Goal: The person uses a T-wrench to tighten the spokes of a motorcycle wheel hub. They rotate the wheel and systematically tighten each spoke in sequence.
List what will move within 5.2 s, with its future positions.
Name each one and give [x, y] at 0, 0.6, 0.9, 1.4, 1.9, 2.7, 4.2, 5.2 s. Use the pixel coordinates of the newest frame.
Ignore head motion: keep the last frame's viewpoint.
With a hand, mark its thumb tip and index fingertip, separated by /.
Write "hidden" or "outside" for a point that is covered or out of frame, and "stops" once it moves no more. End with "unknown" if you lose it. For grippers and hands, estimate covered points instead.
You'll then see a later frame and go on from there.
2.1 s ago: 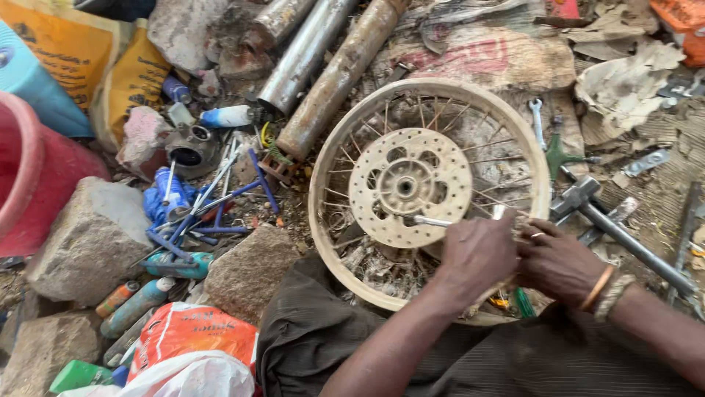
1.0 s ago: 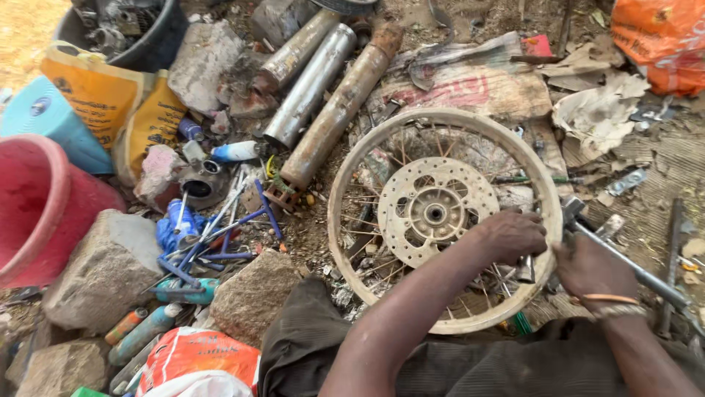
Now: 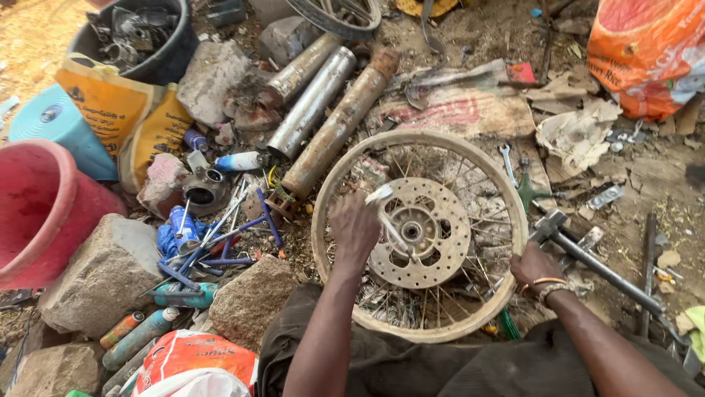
silver T-handle socket wrench: [384, 217] [364, 278] [365, 280] [430, 296] [472, 268] [429, 222] [378, 263] [390, 287]
left hand: [374, 200]/[364, 205] [339, 295]/[349, 278] [341, 300]/[351, 291] [468, 337]/[455, 334] [504, 250]/[491, 243] [429, 191]/[423, 203] [363, 244]/[360, 247] [372, 301]/[360, 302]

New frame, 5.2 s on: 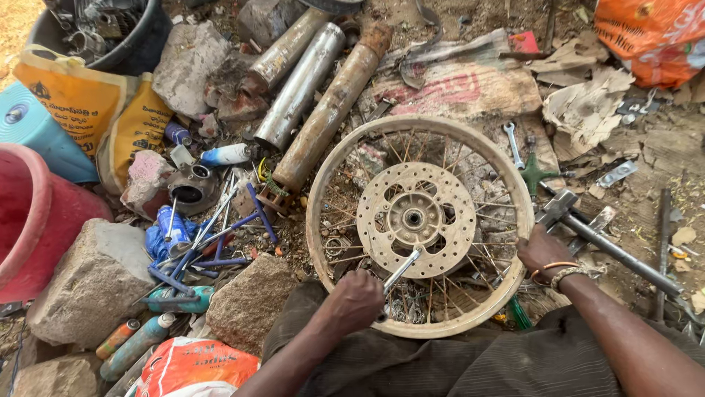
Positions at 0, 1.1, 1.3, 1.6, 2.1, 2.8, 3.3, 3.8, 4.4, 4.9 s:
silver T-handle socket wrench: [393, 278] [434, 221] [400, 215] [375, 262] [377, 260] [466, 264] [407, 213] [368, 263] [370, 259] [450, 276]
left hand: [376, 293]/[363, 294] [464, 167]/[445, 185] [398, 184]/[385, 205] [361, 274]/[355, 249] [341, 276]/[361, 266] [503, 253]/[483, 257] [390, 187]/[389, 193] [348, 298]/[356, 272] [334, 282]/[354, 282] [498, 292]/[493, 274]

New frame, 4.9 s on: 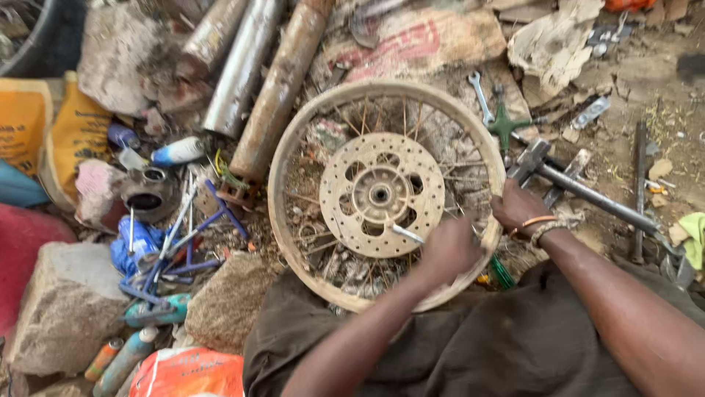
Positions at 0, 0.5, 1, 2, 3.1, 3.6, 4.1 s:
silver T-handle socket wrench: [432, 244] [342, 221] [368, 259] [436, 224] [361, 253] [424, 246] [345, 198]
left hand: [481, 252]/[475, 235] [317, 220]/[311, 227] [393, 291]/[390, 287] [476, 197]/[448, 218] [352, 283]/[349, 276] [464, 246]/[450, 235] [315, 203]/[304, 196]

